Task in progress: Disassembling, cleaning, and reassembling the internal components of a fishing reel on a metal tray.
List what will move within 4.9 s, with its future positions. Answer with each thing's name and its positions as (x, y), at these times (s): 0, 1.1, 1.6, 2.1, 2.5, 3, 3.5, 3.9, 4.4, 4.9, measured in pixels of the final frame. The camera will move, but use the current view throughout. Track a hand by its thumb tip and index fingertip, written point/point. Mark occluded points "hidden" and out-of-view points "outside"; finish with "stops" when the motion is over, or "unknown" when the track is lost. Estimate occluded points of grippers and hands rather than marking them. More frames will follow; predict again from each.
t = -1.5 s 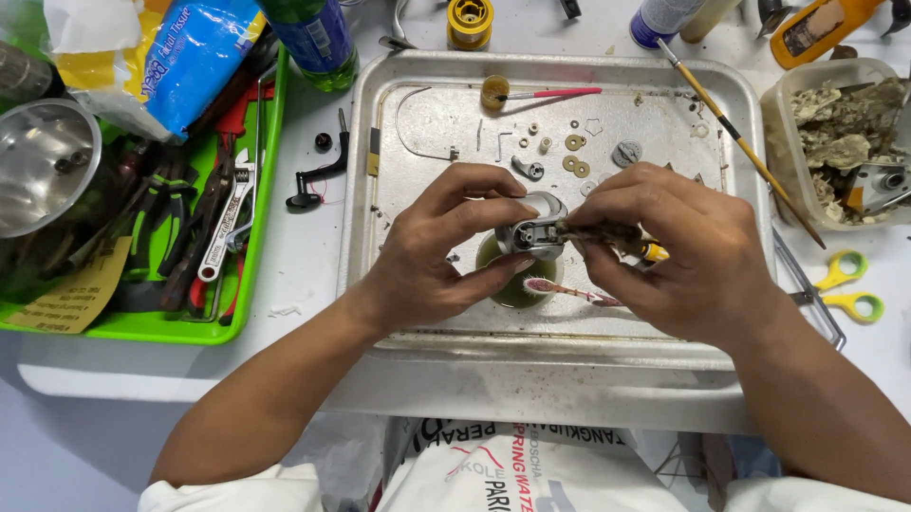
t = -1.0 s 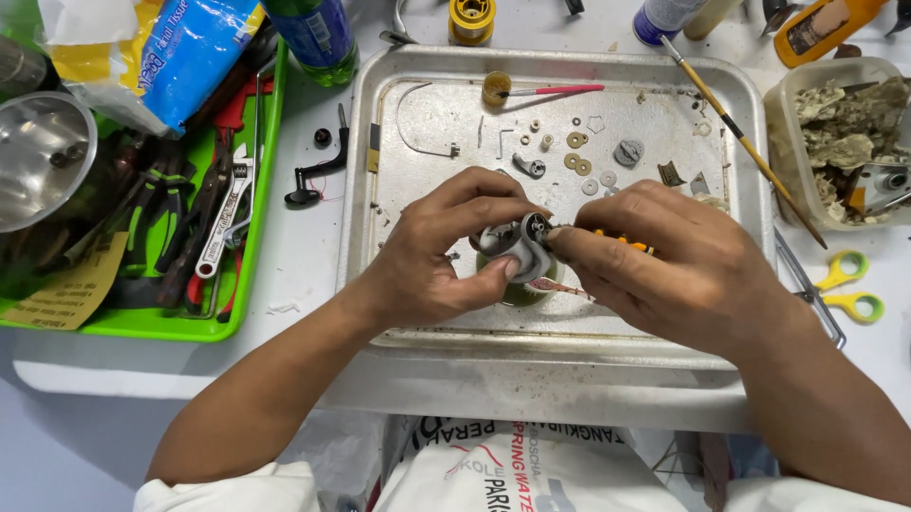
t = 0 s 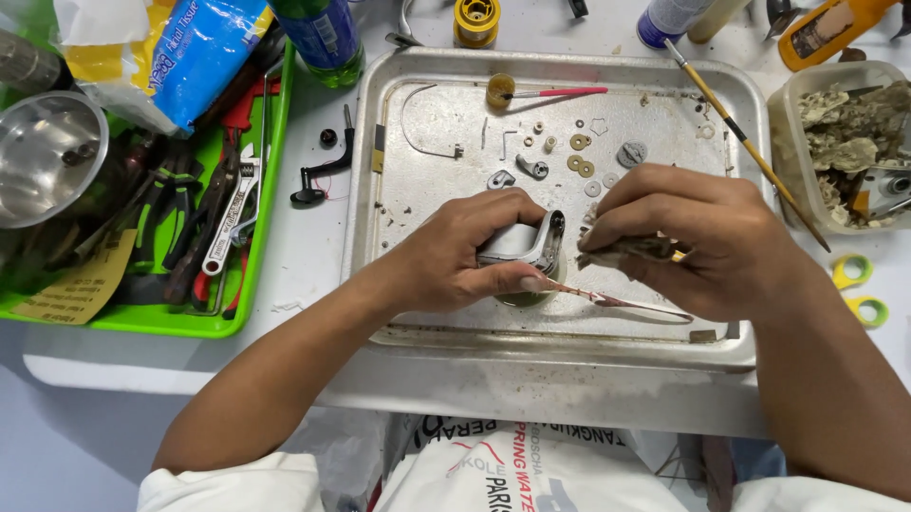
silver fishing reel rotor: (524, 243) (525, 239) (528, 242) (523, 242) (523, 236) (517, 229) (517, 234) (519, 243) (526, 248) (517, 198)
crumpled grease-stained tissue: (621, 249) (588, 242) (576, 233) (602, 231) (570, 237) (590, 217) (607, 216) (570, 223) (568, 221) (615, 169)
left hand: (538, 277)/(548, 229) (536, 272)/(552, 223) (540, 281)/(553, 228) (542, 270)/(548, 239) (544, 262)/(545, 227) (539, 256)/(544, 224) (525, 256)/(535, 228) (530, 266)/(544, 231) (546, 281)/(539, 247) (493, 202)/(527, 133)
right hand: (599, 258)/(591, 240) (565, 242)/(558, 226) (581, 243)/(572, 231) (578, 245)/(564, 236) (575, 246)/(564, 233) (566, 227)/(563, 219) (595, 205)/(587, 192) (571, 243)/(569, 229) (565, 238)/(570, 235) (626, 173)/(644, 148)

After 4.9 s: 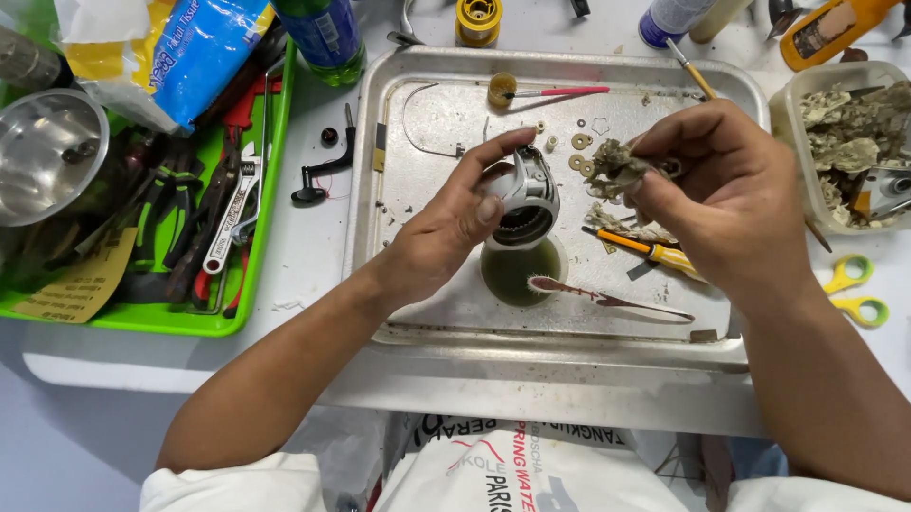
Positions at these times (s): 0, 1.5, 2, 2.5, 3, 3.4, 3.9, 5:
silver fishing reel rotor: (518, 199) (502, 179) (506, 189) (514, 192) (515, 194) (507, 193) (519, 209) (517, 217)
crumpled grease-stained tissue: (616, 169) (564, 210) (569, 207) (575, 215) (576, 214) (553, 222) (600, 187) (566, 209)
left hand: (494, 203)/(528, 133) (456, 168)/(499, 138) (490, 213)/(497, 147) (499, 214)/(501, 157) (509, 225)/(508, 160) (487, 174)/(503, 168) (521, 260)/(502, 156) (537, 264)/(511, 188)
right hand: (627, 174)/(645, 149) (565, 220)/(577, 193) (566, 221)/(570, 201) (571, 225)/(579, 213) (567, 236)/(577, 215) (534, 257)/(558, 230) (605, 187)/(617, 164) (570, 214)/(575, 199)

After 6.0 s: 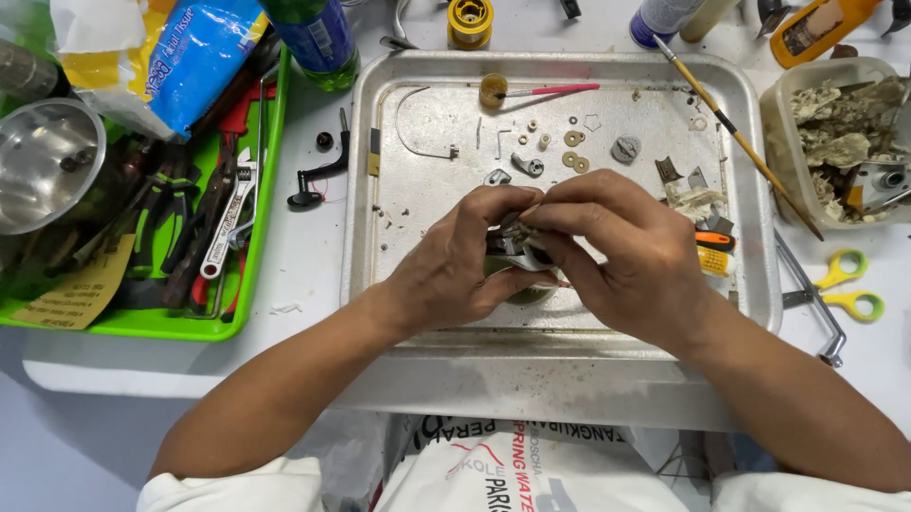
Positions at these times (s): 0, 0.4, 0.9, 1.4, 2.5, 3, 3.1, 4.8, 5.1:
silver fishing reel rotor: (515, 242) (516, 240) (511, 249) (513, 234) (513, 226) (513, 226) (512, 224) (501, 219) (499, 213)
crumpled grease-stained tissue: (527, 232) (541, 258) (520, 269) (543, 275) (558, 234) (560, 213) (558, 211) (896, 77) (764, 111)
left hand: (548, 284)/(523, 196) (551, 289)/(531, 206) (549, 281)/(535, 219) (536, 271)/(521, 201) (529, 273)/(511, 199) (534, 268)/(521, 190) (534, 265)/(520, 193) (516, 259)/(517, 186) (515, 251)/(513, 177)
right hand: (537, 232)/(535, 217) (553, 257)/(540, 236) (529, 275)/(525, 255) (563, 279)/(547, 262) (569, 244)/(567, 226) (567, 216)/(571, 197) (570, 212)/(559, 199) (908, 61)/(902, 71) outside

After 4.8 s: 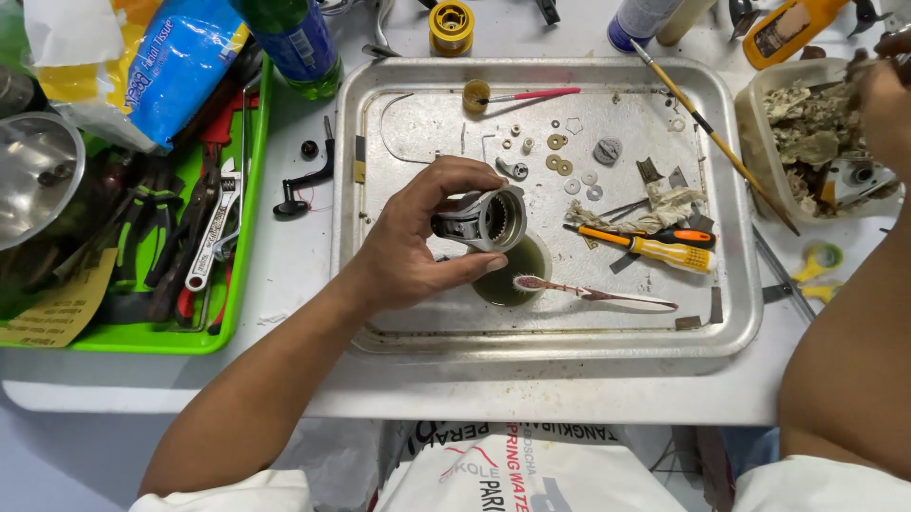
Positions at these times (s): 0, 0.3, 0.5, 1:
crumpled grease-stained tissue: (863, 74) (738, 109) (768, 109) (833, 108)
left hand: (500, 259)/(499, 187) (500, 252)/(495, 179) (497, 249)/(488, 175) (493, 246)/(482, 174)

